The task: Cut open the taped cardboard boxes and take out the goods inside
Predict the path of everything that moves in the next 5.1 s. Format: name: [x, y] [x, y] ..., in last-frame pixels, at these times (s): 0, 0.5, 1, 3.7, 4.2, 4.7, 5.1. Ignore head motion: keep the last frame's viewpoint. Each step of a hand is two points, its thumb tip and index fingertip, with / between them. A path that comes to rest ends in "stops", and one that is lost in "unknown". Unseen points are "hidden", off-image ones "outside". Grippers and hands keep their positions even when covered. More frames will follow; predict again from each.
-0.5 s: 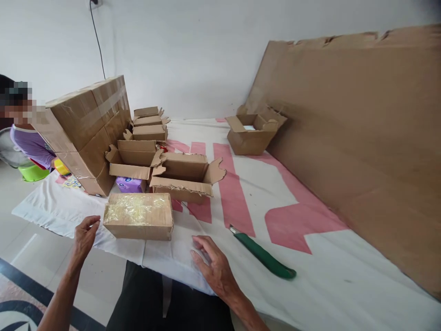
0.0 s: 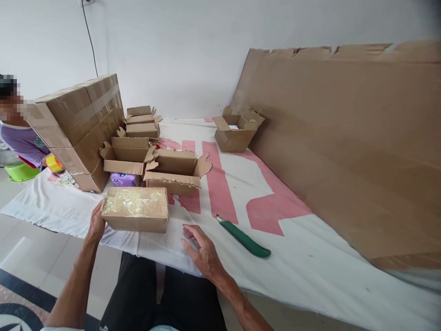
small cardboard box with yellowish tape: [136, 209] [156, 217] [157, 217] hidden [158, 219] [154, 221] [158, 219]
green utility knife: [243, 238] [243, 238] [243, 238] [243, 238] [243, 238] [237, 234] [233, 231]
left hand: [109, 201]/[115, 197] [119, 215]/[122, 203] [127, 217]/[125, 209] unknown
right hand: [184, 239]/[181, 227] [182, 241]/[184, 224] [183, 240]/[184, 225] [246, 208]/[218, 207] unknown

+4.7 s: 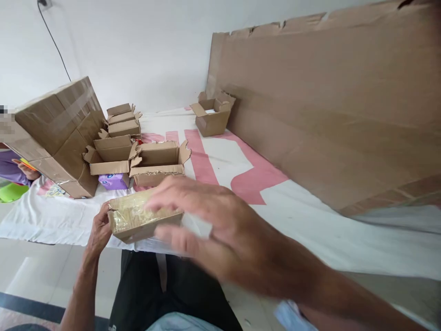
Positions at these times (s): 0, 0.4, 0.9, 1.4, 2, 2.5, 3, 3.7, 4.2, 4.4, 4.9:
small cardboard box with yellowish tape: [141, 217] [145, 214] [147, 216] [145, 220] [145, 219] [145, 221] [146, 220] [150, 218] [153, 220] [152, 218] [155, 217]
green utility knife: [223, 213] [222, 211] [198, 195] [140, 203] [135, 201] [134, 204] [131, 203] [139, 204] [143, 203] [144, 203] [152, 200]
left hand: [122, 215]/[123, 205] [123, 217]/[124, 207] [125, 224]/[125, 209] [126, 224]/[127, 211] [126, 225]/[127, 213] [125, 226]/[127, 214] [124, 224]/[127, 212] [124, 226]/[129, 210] [124, 228]/[132, 214] [125, 226]/[131, 214] [127, 224]/[135, 212]
right hand: [176, 210]/[172, 203] [221, 216]/[224, 214] [200, 191]/[199, 199] [145, 205]/[139, 207] [140, 203]/[136, 205] [140, 204]/[137, 208] [139, 202]/[142, 207] [151, 198]/[156, 203] unknown

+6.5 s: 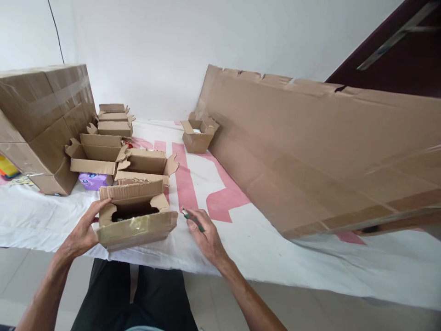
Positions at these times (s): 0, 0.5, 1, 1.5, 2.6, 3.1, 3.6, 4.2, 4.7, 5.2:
small cardboard box with yellowish tape: [136, 219] [137, 223] [138, 223] [137, 223] [135, 227] [135, 228] [135, 229] [133, 217] [133, 225] [132, 228]
green utility knife: [195, 221] [219, 243] stops
green and white drink carton: hidden [129, 232] [129, 232] [129, 232] [129, 232] [124, 229] [127, 230] [124, 214] [142, 205] [130, 208]
left hand: [114, 227]/[113, 201] [115, 243]/[109, 199] [115, 255]/[110, 199] [116, 256]/[108, 199] [127, 243]/[120, 213] [130, 247]/[115, 206] [127, 255]/[115, 203] [122, 242]/[109, 193] [119, 226]/[105, 189] [116, 195]/[113, 177]
right hand: [190, 221]/[184, 212] [179, 230]/[172, 230] [163, 234]/[163, 223] [156, 239]/[159, 229] [135, 221]/[135, 229] [135, 229]/[132, 223] [137, 224]/[132, 228] [141, 218]/[136, 213] [143, 209]/[141, 203] [137, 206]/[132, 202]

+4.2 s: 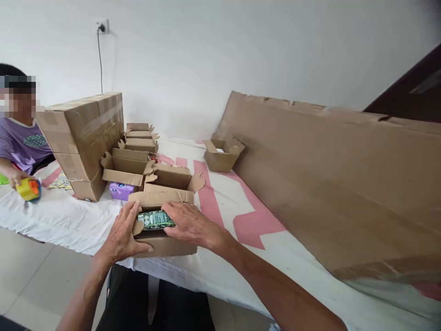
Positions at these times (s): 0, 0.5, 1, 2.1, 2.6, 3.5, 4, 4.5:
green and white drink carton: [157, 220] [180, 213] [170, 213] [168, 182] [161, 181] [156, 184] [157, 184] [158, 176]
left hand: [150, 248]/[141, 200] [150, 231]/[137, 195] [157, 201]/[149, 184] [169, 199]/[163, 183] [163, 200]/[159, 179] [159, 198]/[153, 180] [159, 199]/[154, 181] [163, 190]/[157, 173]
right hand: [171, 227]/[165, 221] [179, 216]/[173, 212] [177, 212]/[167, 209] [169, 192]/[164, 172] [160, 189]/[161, 170] [157, 189]/[158, 175] [157, 190]/[156, 176] [157, 180]/[154, 170]

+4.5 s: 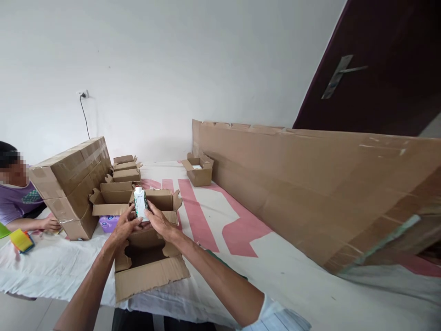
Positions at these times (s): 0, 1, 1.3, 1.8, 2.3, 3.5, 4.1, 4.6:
green and white drink carton: [141, 205] [139, 206] [140, 209] [140, 211] [141, 207] [108, 204] [101, 235] [114, 234]
left hand: [145, 218]/[142, 202] [145, 220]/[142, 205] [145, 222]/[142, 207] [145, 224]/[141, 208] [145, 220]/[142, 205] [113, 217]/[110, 203] [106, 242]/[103, 234] [111, 240]/[119, 231]
right hand: [141, 209]/[140, 200] [141, 211]/[139, 202] [140, 213]/[140, 203] [142, 214]/[142, 205] [142, 211]/[141, 202] [166, 218]/[163, 208] [171, 217]/[176, 207] [170, 208]/[182, 199]

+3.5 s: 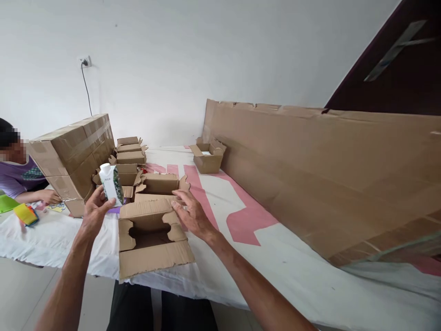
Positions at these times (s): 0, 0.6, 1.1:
green and white drink carton: [112, 185] [103, 215] [116, 214]
left hand: [117, 198]/[113, 183] [108, 221]/[105, 213] [113, 219]/[121, 211]
right hand: [172, 201]/[169, 191] [175, 201]/[180, 191] [174, 191]/[187, 183]

